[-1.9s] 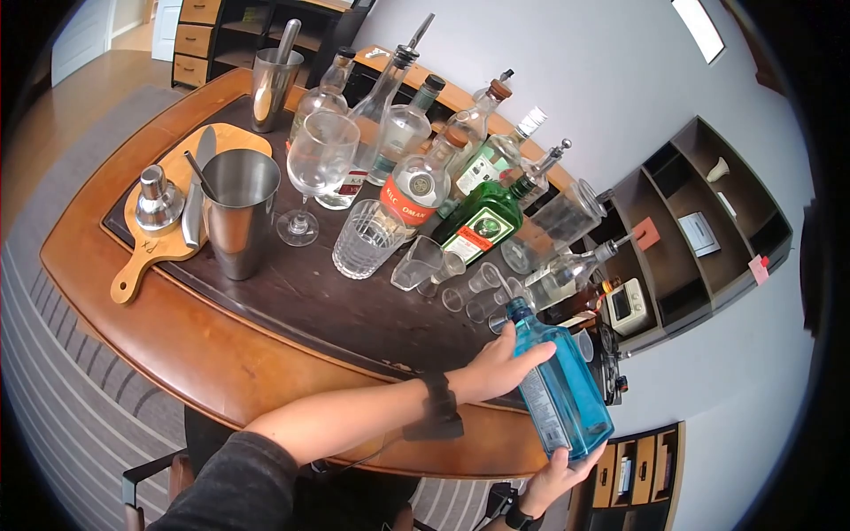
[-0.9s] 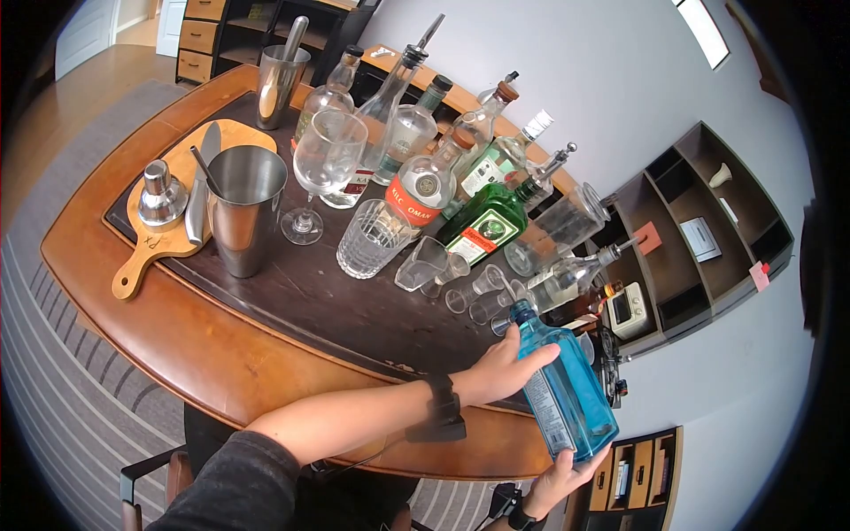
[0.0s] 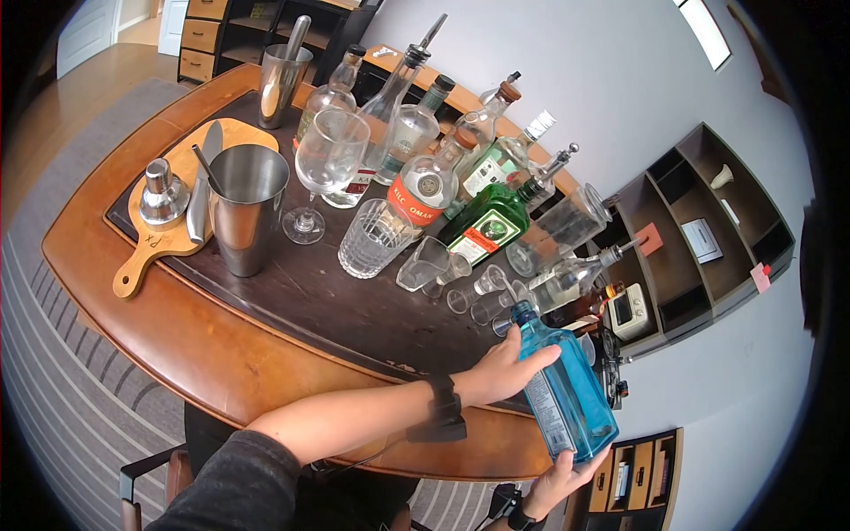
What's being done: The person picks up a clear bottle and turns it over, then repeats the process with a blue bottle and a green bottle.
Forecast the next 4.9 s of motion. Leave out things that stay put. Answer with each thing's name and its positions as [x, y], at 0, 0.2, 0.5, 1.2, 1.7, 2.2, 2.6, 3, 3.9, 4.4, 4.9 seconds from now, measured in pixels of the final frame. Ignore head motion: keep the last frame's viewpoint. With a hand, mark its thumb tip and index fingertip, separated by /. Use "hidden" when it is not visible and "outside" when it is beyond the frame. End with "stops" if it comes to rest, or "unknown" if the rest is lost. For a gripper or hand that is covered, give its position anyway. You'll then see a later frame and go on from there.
blue gin bottle: [566, 388] [565, 390] [563, 392] [562, 392] [561, 391] [560, 390] [560, 390] [553, 392] [557, 420] [567, 462] [605, 442]
left hand: [555, 349]/[522, 333] [555, 351]/[521, 333] [551, 354]/[531, 336] [555, 353]/[516, 332] [553, 353]/[517, 331] [554, 352]/[516, 329] [554, 351]/[522, 327] [555, 359]/[526, 320] [546, 431]/[561, 358] [545, 479]/[575, 407] [462, 401]/[467, 344]

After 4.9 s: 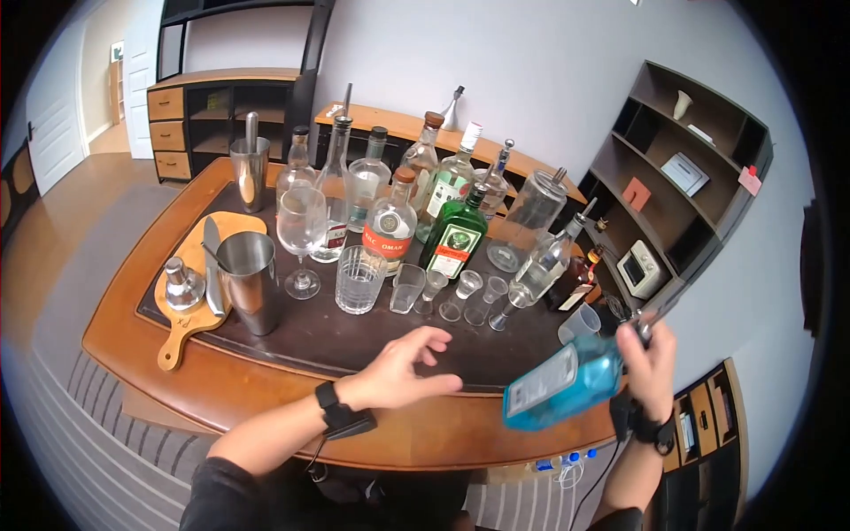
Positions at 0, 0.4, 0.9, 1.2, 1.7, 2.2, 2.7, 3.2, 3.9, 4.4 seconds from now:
blue gin bottle: [568, 381] [575, 229] [517, 231] [506, 240] [498, 248] [506, 248] stops
tall clear tapered bottle with pourer: [332, 194] [332, 194] [332, 194] [332, 194] [332, 194] [332, 194] [332, 194] [328, 174] [538, 323] [569, 414]
left hand: [453, 385]/[446, 339] [427, 369]/[425, 341] [431, 370]/[422, 342] [430, 372]/[423, 345] [430, 369]/[421, 341] [431, 368]/[421, 343] [410, 336]/[403, 325] [412, 337]/[406, 330] [394, 349]/[405, 340] [583, 431]/[595, 376]
right hand: [621, 329]/[631, 336] [620, 159]/[633, 179] [540, 175]/[560, 187] [528, 183]/[549, 200] [517, 199]/[539, 215] [512, 202]/[546, 208] [340, 149]/[374, 147] [335, 113]/[347, 123] [597, 216]/[608, 238] [586, 384]/[598, 379]

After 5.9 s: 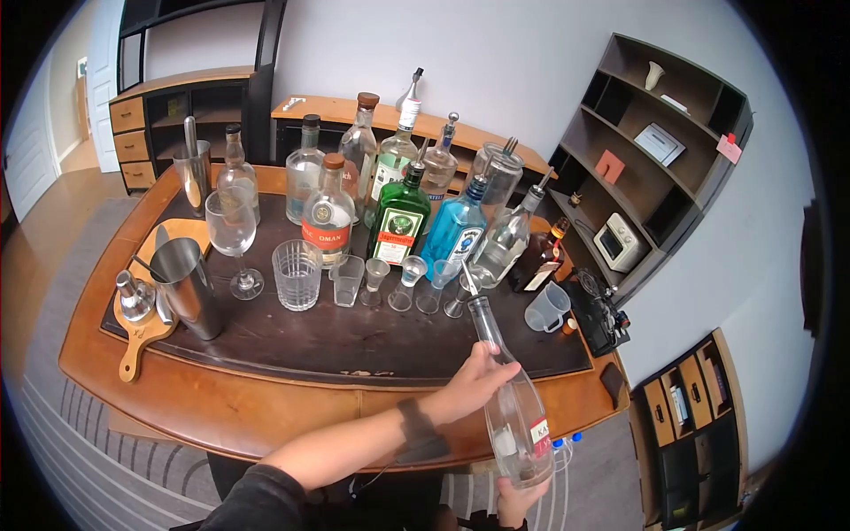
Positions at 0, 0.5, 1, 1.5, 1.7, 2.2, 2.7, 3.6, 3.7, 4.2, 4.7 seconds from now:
tall clear tapered bottle with pourer: [510, 405] [516, 399] [522, 393] [524, 394] [527, 393] [534, 390] [538, 387] [545, 377] [546, 376] [548, 373] [551, 370]
left hand: [516, 366]/[503, 353] [511, 361]/[500, 348] [508, 359]/[499, 347] [510, 357]/[494, 343] [510, 358]/[496, 344] [510, 359]/[503, 340] [510, 354]/[505, 337] [514, 352]/[510, 336] [514, 351]/[512, 336] stops
right hand: [498, 477]/[544, 450] [517, 473]/[559, 442] [544, 464]/[572, 429] [512, 459]/[578, 429] [517, 458]/[581, 428] [533, 453]/[592, 422] [541, 450]/[598, 416] [558, 438]/[612, 409] [559, 438]/[612, 408] [564, 433]/[614, 405] [570, 432]/[620, 402]

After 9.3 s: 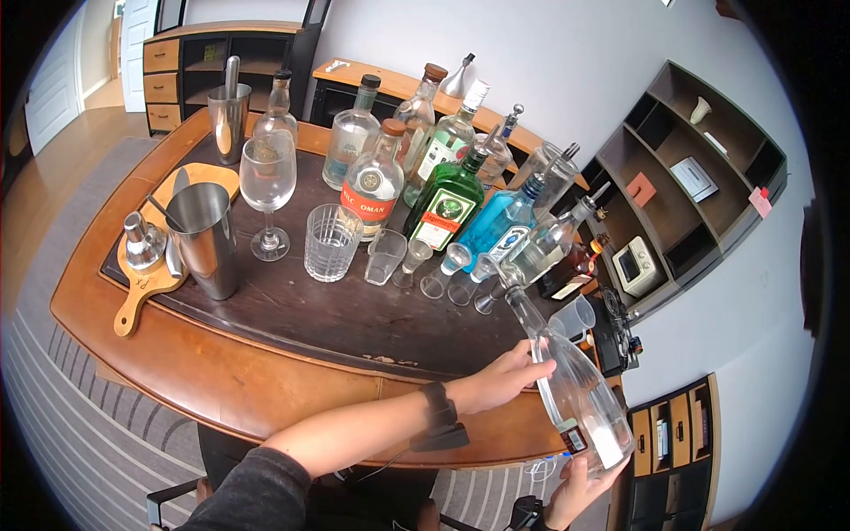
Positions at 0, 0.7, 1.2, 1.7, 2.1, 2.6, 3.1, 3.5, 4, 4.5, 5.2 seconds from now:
tall clear tapered bottle with pourer: [574, 386] [573, 389] [567, 391] [541, 402] [520, 383] [509, 215] [406, 74] [369, 88] [339, 129] [322, 153] [314, 154]
left hand: [555, 362]/[549, 346] [555, 364]/[548, 348] [553, 364]/[544, 346] [552, 357]/[546, 352] [557, 312]/[534, 299] [605, 74]/[552, 57] outside [416, 8]/outside [360, 68]/[346, 58] [338, 95]/[323, 86] [330, 90]/[311, 86]
right hand: [584, 452]/[626, 434] [582, 453]/[625, 434] [576, 454]/[616, 434] [518, 470]/[567, 446] [463, 465]/[544, 445] [465, 456]/[531, 407] [492, 446]/[522, 421] [493, 440]/[524, 419] [493, 434]/[520, 421] [494, 432]/[516, 422] [497, 430]/[512, 423]

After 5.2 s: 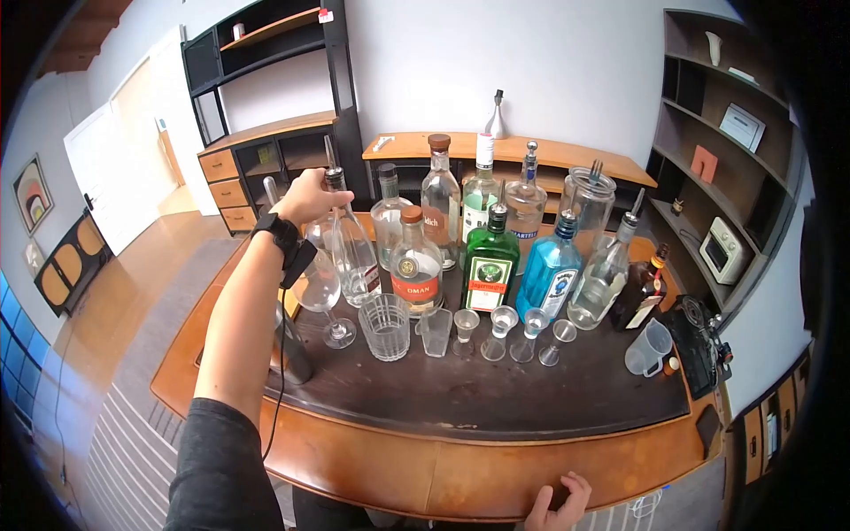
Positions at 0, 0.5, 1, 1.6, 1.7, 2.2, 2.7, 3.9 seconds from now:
green Jägermeister bottle: [490, 265] [490, 265] [490, 265] [490, 265] [490, 265] [490, 266] [493, 250] [594, 489]
left hand: [345, 196]/[331, 195] [352, 191]/[337, 186] [351, 194]/[339, 180] [463, 170]/[437, 143] [491, 207]/[462, 174] [503, 225]/[492, 220] [505, 202]/[493, 198] [685, 402]/[662, 392]
right hand: [549, 486]/[567, 477] [548, 486]/[566, 477] [548, 486]/[565, 478] [546, 486]/[561, 478] [545, 487]/[560, 479] [543, 488]/[558, 480] [543, 485]/[557, 480] [613, 518]/[591, 464]

